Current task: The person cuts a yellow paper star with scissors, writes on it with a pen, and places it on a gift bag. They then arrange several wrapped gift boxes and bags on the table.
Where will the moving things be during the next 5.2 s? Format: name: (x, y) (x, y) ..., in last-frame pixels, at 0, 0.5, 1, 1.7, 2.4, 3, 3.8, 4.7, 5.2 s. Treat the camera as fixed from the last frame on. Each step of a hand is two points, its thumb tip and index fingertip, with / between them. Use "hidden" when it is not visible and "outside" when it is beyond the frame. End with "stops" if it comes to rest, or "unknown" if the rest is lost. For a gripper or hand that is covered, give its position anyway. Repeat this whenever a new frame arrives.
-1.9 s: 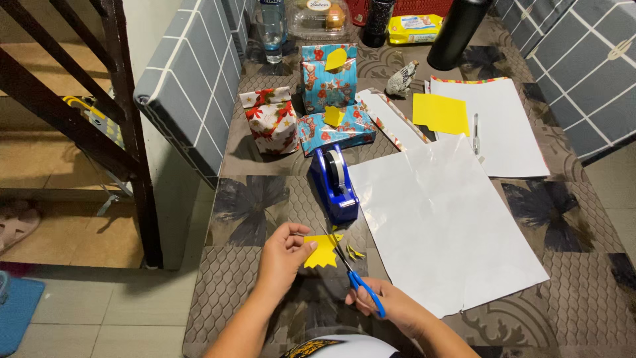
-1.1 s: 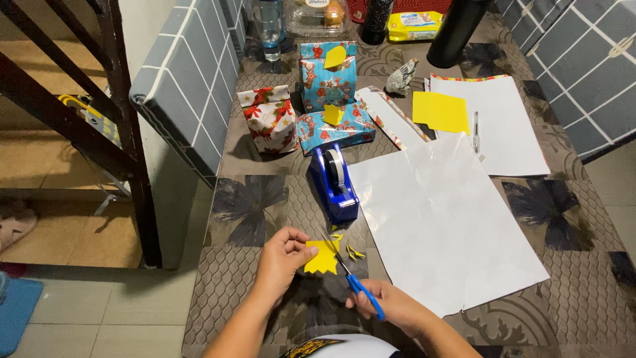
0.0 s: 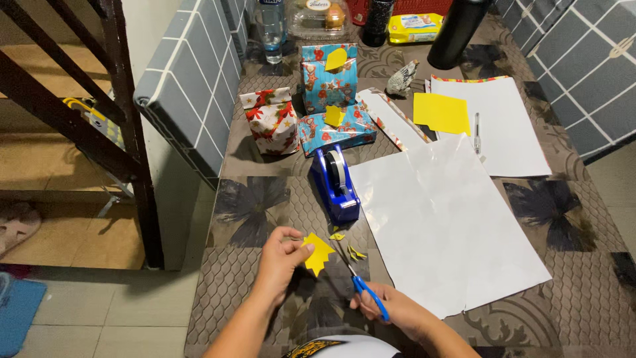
yellow paper star cutout: (317, 254) (312, 254) (313, 257) (315, 249) (314, 249) (312, 247) (311, 248) (326, 264) (319, 252)
left hand: (310, 248)/(302, 236) (309, 243)/(308, 237) (309, 250)/(305, 246) (307, 256)/(299, 234) (309, 254)/(298, 238) (309, 253)/(297, 236) (309, 254)/(297, 239) (325, 268)/(316, 262) (313, 253)/(305, 238)

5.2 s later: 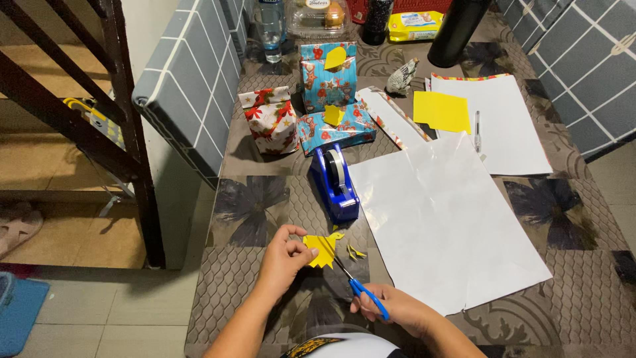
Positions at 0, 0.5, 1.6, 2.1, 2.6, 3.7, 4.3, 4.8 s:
yellow paper star cutout: (320, 251) (321, 255) (335, 258) (320, 254) (320, 267) (322, 267) (345, 266) (343, 265)
left hand: (314, 251)/(306, 236) (316, 256)/(306, 241) (333, 265)/(326, 260) (316, 256)/(321, 249) (315, 268)/(321, 263) (315, 261)/(321, 263) (336, 267)/(337, 274) (332, 267)/(335, 275)
right hand: (358, 295)/(356, 313) (356, 297)/(358, 316) (360, 287)/(349, 304) (356, 289)/(350, 306) (356, 299)/(357, 314) (355, 300)/(359, 313) (371, 287)/(345, 308) (351, 290)/(351, 305)

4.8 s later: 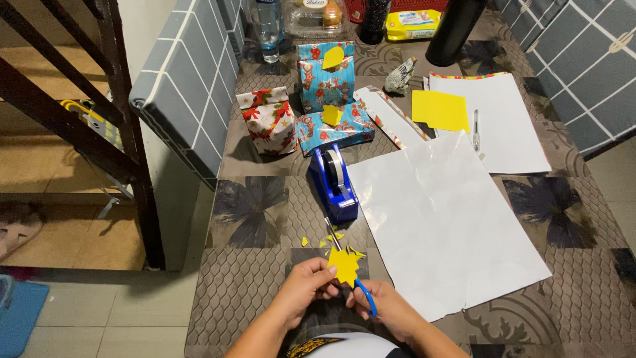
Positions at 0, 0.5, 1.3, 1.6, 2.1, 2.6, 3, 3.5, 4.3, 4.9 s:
yellow paper star cutout: (344, 266) (323, 256) (347, 266) (353, 258) (364, 246) (391, 244) (394, 235) (412, 228) (413, 229) (430, 227)
blue-handled scissors: (356, 280) (410, 264) (415, 248) stops
clear ballpoint pen: (475, 129) (475, 129) (475, 129) (475, 129) (475, 129) (481, 128) (488, 119) (491, 156) (495, 151) (481, 226)
left hand: (333, 268)/(335, 276) (313, 268)/(312, 258) (334, 277)/(330, 253) (348, 271)/(339, 254) (359, 248)/(358, 226) (395, 235)/(400, 226) (416, 231)/(403, 223) (435, 220)/(421, 218) (428, 210)/(419, 209) (437, 217)/(431, 211)
right hand: (352, 291)/(352, 306) (414, 283)/(413, 286) (373, 267)/(377, 257) (359, 262)/(367, 261) (407, 227)/(403, 215) (474, 139)/(486, 139) (485, 132)/(482, 131) (481, 160)/(476, 161) (475, 165)/(478, 161) (439, 230)/(438, 217)

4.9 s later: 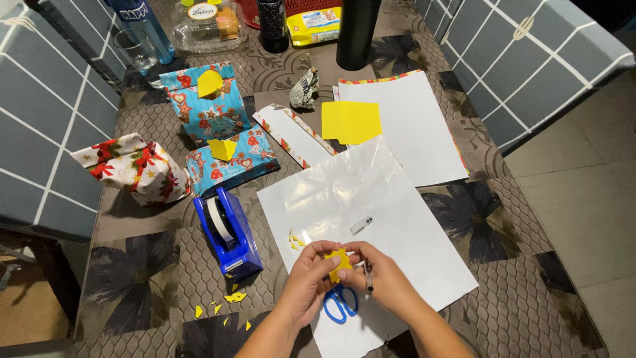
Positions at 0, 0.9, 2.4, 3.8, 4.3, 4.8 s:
yellow paper star cutout: (338, 264) (362, 271) (357, 274) (361, 271) stops
clear ballpoint pen: (369, 278) (392, 273) (400, 259) stops
left hand: (336, 258)/(334, 248) (347, 280)/(346, 254) (382, 327)/(372, 285) stops
right hand: (341, 273)/(344, 251) (375, 268)/(381, 252) (365, 245)/(378, 261) (369, 244)/(383, 257) stops

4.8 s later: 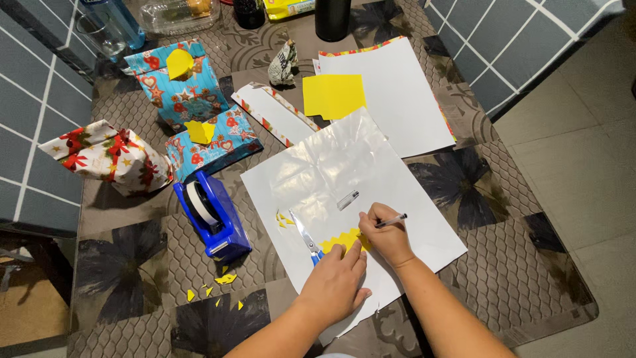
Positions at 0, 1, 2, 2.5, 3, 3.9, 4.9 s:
clear ballpoint pen: (386, 223) (388, 221) (393, 222) (395, 223) (397, 220) (398, 235) (398, 237)
right hand: (362, 215)/(375, 227) (363, 214)/(376, 226) (368, 211)/(381, 225) (371, 210)/(382, 226) (374, 209)/(385, 224) (369, 225)/(381, 240) (374, 224)/(386, 239)

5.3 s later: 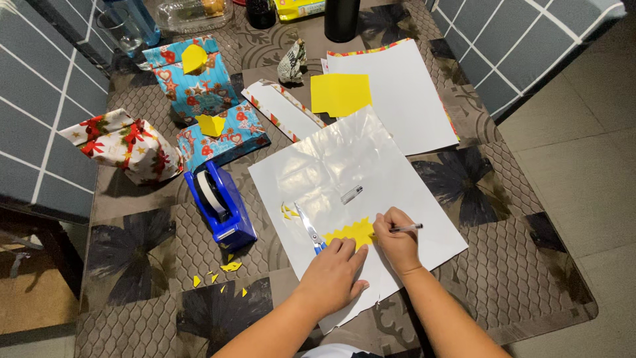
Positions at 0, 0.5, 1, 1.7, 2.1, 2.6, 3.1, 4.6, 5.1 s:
yellow paper star cutout: (351, 233) (351, 233) (351, 233) (351, 233) (351, 233) (351, 233) (354, 242) (163, 318) (174, 327)
clear ballpoint pen: (399, 230) (406, 229) (409, 222) (412, 200) (394, 204) (383, 193) (368, 193) (356, 212) (356, 212)
left hand: (366, 288)/(365, 248) (365, 288)/(365, 248) (365, 287)/(365, 247) (352, 196)/(353, 176) (353, 192)/(353, 189) (355, 209)/(355, 203) (343, 253)/(339, 231) (178, 292)/(181, 283) (183, 312)/(195, 298)
right hand: (378, 216)/(389, 231) (382, 215)/(392, 231) (386, 210)/(394, 225) (406, 194)/(407, 195) (389, 203)/(388, 198) (381, 190)/(377, 189) (368, 199)/(374, 188) (242, 238)/(252, 231) (243, 218)/(242, 212)

